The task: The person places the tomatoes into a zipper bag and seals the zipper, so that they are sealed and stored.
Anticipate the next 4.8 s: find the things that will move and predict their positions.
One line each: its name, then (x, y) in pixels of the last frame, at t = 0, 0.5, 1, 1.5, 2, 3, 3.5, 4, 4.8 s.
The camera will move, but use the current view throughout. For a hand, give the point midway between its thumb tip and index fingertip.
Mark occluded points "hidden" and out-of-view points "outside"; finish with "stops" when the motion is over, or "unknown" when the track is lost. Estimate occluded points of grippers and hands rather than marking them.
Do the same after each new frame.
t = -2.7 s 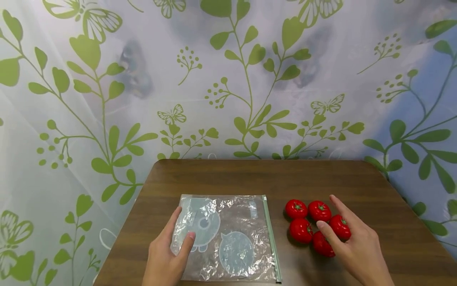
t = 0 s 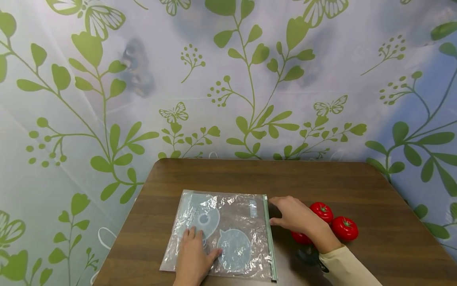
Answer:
clear plastic zipper bag: (220, 235) (218, 236) (216, 235) (214, 235) (213, 233) (208, 230) stops
left hand: (215, 243) (211, 242) (207, 239) (204, 242) (204, 241) (202, 228) (222, 232) (246, 240) (264, 246)
right hand: (272, 213) (272, 215) (267, 220) (264, 218) (259, 215) stops

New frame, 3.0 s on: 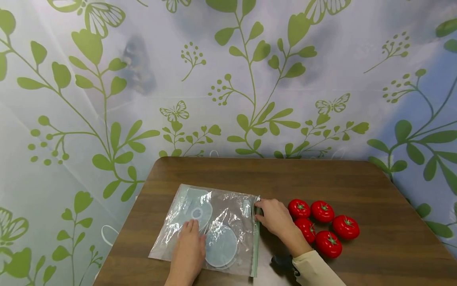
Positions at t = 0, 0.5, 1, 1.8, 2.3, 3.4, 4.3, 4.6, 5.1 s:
left hand: (203, 228) (224, 232) (248, 240) (266, 246) (255, 252) (248, 241) (246, 238) stops
right hand: (258, 214) (258, 214) (259, 214) (259, 214) (258, 214) (256, 214) (281, 212) (299, 213) (327, 217)

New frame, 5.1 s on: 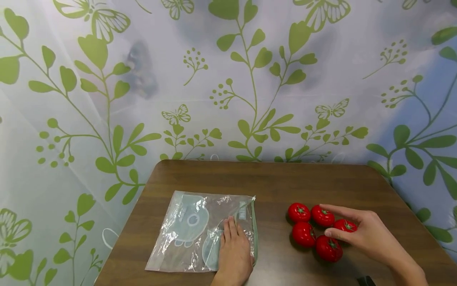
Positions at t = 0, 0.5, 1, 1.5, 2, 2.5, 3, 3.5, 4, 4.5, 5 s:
red tomato: (346, 228) (346, 228) (346, 228) (346, 228) (346, 231) (347, 232) (354, 234) (346, 241) (322, 243) (301, 236) (281, 226)
right hand: (328, 220) (354, 229) (370, 234) (362, 233) (357, 232) (359, 233) (366, 234) (358, 241) (333, 244) (311, 236) (290, 225)

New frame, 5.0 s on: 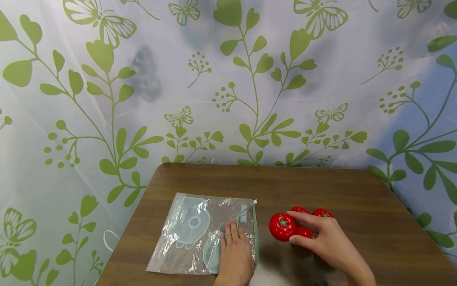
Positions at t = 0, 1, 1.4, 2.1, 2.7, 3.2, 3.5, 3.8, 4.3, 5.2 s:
red tomato: (283, 226) (256, 234) (249, 235) (247, 233) (222, 236) stops
left hand: (249, 244) (250, 243) (251, 242) (246, 236) (242, 229) (244, 231) (244, 232) (244, 234) (244, 237) (244, 238)
right hand: (291, 226) (263, 234) (253, 236) (249, 235) (236, 233) (254, 234) (268, 234) (287, 229) (316, 236) (348, 249)

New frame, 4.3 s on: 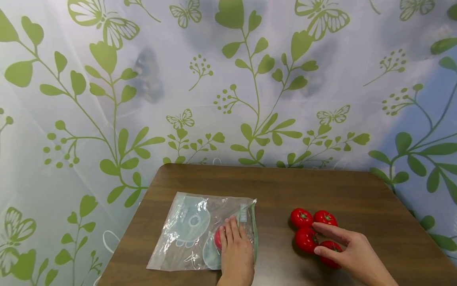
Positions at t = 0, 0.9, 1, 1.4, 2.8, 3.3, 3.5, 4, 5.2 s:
red tomato: (330, 253) (330, 253) (330, 253) (330, 253) (340, 257) (341, 258) (339, 256) (328, 245) (277, 230)
red tomato: (306, 240) (306, 240) (306, 240) (306, 240) (316, 240) (326, 242) (328, 243) hidden (333, 246)
right hand: (317, 238) (350, 252) (349, 253) (344, 254) (350, 257) (350, 256) (349, 254) (338, 246) (285, 229)

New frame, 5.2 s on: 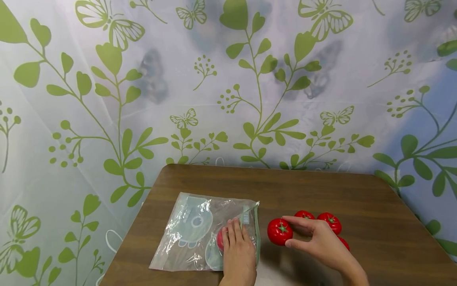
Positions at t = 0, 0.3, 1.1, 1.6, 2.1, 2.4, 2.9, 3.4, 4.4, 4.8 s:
red tomato: (280, 231) (271, 232) (256, 240) (252, 239) (251, 238) (248, 237) hidden hidden hidden hidden
right hand: (288, 230) (278, 232) (261, 240) (255, 241) (254, 238) (249, 238) (245, 238) (242, 236) (296, 233) (323, 235)

